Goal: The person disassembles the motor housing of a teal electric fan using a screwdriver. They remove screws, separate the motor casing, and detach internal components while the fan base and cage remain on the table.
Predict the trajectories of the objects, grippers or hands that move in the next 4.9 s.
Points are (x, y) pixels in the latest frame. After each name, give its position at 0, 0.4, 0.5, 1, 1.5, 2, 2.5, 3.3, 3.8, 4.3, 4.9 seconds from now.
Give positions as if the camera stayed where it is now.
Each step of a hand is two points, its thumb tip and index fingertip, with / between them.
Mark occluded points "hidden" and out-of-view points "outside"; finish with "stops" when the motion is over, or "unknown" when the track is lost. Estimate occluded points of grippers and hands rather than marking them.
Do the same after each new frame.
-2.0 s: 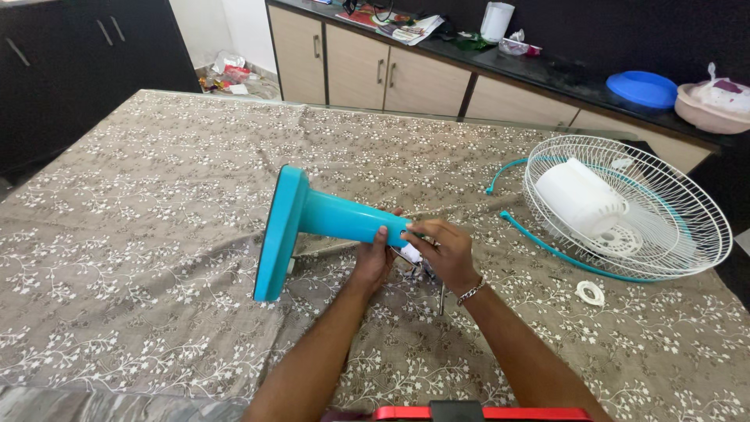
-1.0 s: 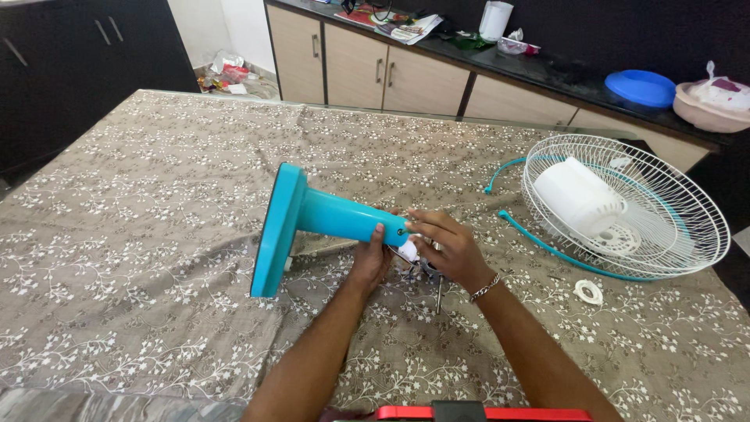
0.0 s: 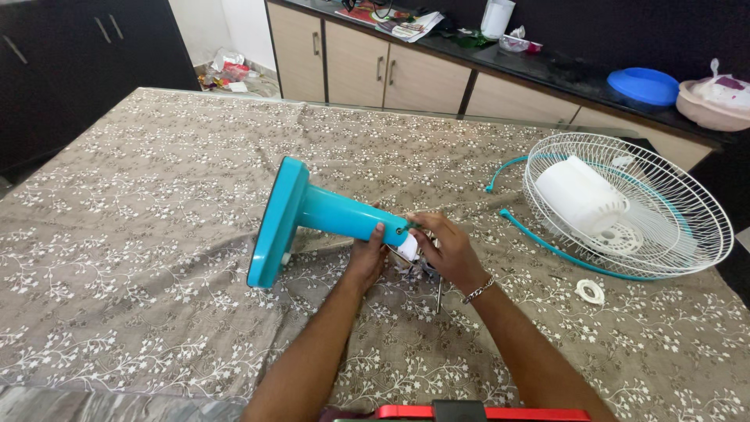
green screwdriver: (412, 226) (412, 227) (413, 229) (413, 230) (413, 226) (412, 225) (410, 223) (409, 221) (410, 218) (412, 219) (443, 215)
left hand: (380, 224)/(377, 207) (378, 225)/(375, 207) (378, 225)/(374, 206) (378, 227)/(372, 206) (384, 225)/(383, 225) (382, 225)/(382, 223) (386, 228)/(375, 225) (379, 225)/(386, 228) (375, 226)/(387, 229) (374, 227)/(386, 228) (394, 236)/(387, 241)
right hand: (410, 235)/(412, 219) (413, 233)/(410, 218) (408, 243)/(411, 229) (403, 239)/(405, 224) (411, 234)/(410, 215) (411, 234)/(411, 219) (407, 232)/(406, 215) (404, 230)/(405, 212) (416, 217)/(410, 196) (406, 225)/(405, 204) (453, 194)/(444, 185)

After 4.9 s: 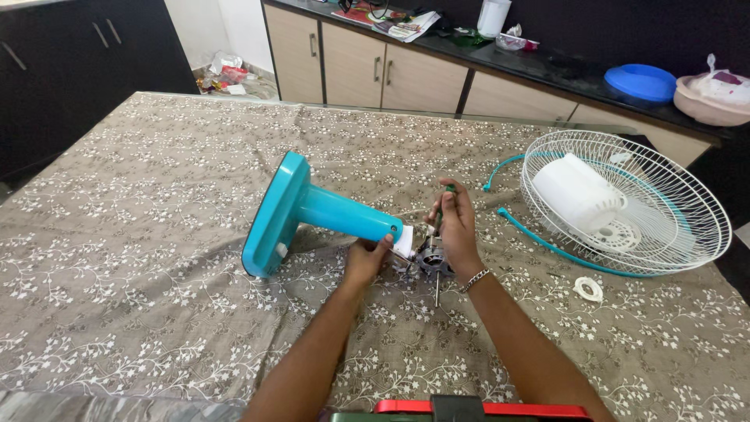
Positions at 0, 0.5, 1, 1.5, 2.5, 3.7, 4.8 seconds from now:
green screwdriver: (439, 215) (447, 244) (437, 257) (440, 240) (407, 224) (399, 209) hidden
long metal bolt: (393, 229) (393, 229) (393, 229) (393, 229) hidden hidden (423, 207)
left hand: (391, 237)/(385, 242) (381, 260)/(379, 251) (420, 232)/(411, 214) (379, 237)/(388, 237) (388, 223)/(392, 223) (384, 221)/(389, 222) (422, 206)/(428, 194)
right hand: (448, 194)/(439, 185) (447, 215)/(433, 204) (437, 232)/(420, 230) (429, 217)/(417, 208) (393, 237)/(402, 221) (395, 207)/(399, 206) (489, 237)/(489, 247)

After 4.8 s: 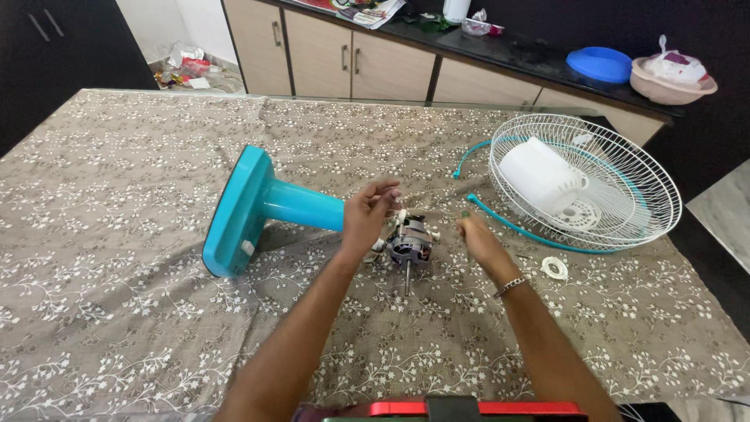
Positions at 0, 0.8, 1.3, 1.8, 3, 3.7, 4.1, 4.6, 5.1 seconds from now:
long metal bolt: (391, 197) (391, 201) (391, 205) (389, 204) (415, 214) (419, 219) stops
small metal nut: hidden hidden (404, 204) (404, 208) (426, 217) (427, 225) stops
left hand: (390, 196)/(395, 184) (395, 207)/(396, 198) (393, 210)/(393, 203) (392, 207)/(391, 194) (413, 215)/(413, 202) (415, 222)/(409, 203) stops
right hand: (459, 224)/(459, 234) (458, 205)/(451, 207) (426, 187)/(400, 193) (407, 207)/(396, 196) (424, 219)/(418, 203) (429, 226)/(424, 217) stops

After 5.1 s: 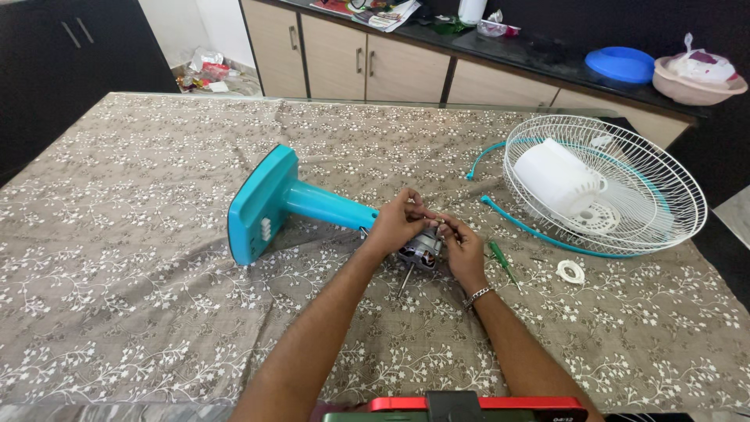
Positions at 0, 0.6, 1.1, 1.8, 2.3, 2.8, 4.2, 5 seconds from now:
right hand: (442, 226)/(439, 216) (443, 225)/(438, 225) (440, 230)/(441, 218) (442, 229)/(439, 222) (461, 225)/(443, 220) (470, 223)/(446, 221) (460, 227)/(448, 219) (449, 225)/(443, 230)

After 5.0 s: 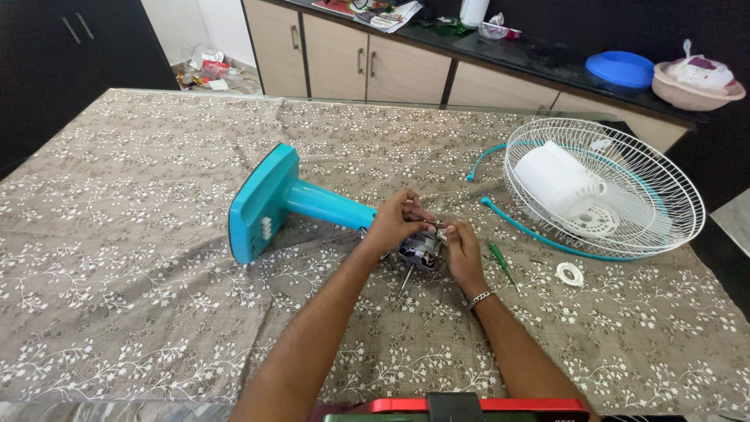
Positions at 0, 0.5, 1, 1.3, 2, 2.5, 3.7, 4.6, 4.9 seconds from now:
left hand: (426, 223)/(418, 207) (429, 230)/(427, 209) (430, 226)/(434, 217) (431, 227)/(433, 214) (425, 228)/(429, 219) (424, 227)/(426, 220) (434, 240)/(436, 227) stops

